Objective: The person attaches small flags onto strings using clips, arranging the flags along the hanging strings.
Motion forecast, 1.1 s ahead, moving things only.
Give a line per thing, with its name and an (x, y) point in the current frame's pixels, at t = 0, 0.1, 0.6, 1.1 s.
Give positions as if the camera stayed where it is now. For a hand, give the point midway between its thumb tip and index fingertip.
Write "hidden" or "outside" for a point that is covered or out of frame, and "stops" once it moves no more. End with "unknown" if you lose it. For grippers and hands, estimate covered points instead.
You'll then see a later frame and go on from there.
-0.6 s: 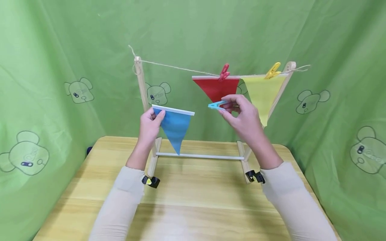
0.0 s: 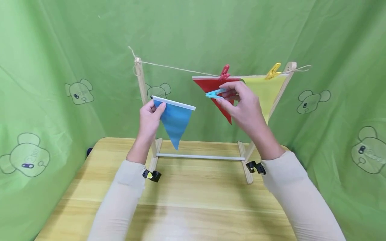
blue triangular flag: (175, 119) (175, 118) (175, 114) (175, 108)
light blue clothespin: (215, 94) (215, 93) (213, 84) (208, 76)
left hand: (175, 103) (175, 102) (175, 99) (173, 92)
right hand: (228, 95) (228, 93) (225, 85) (221, 77)

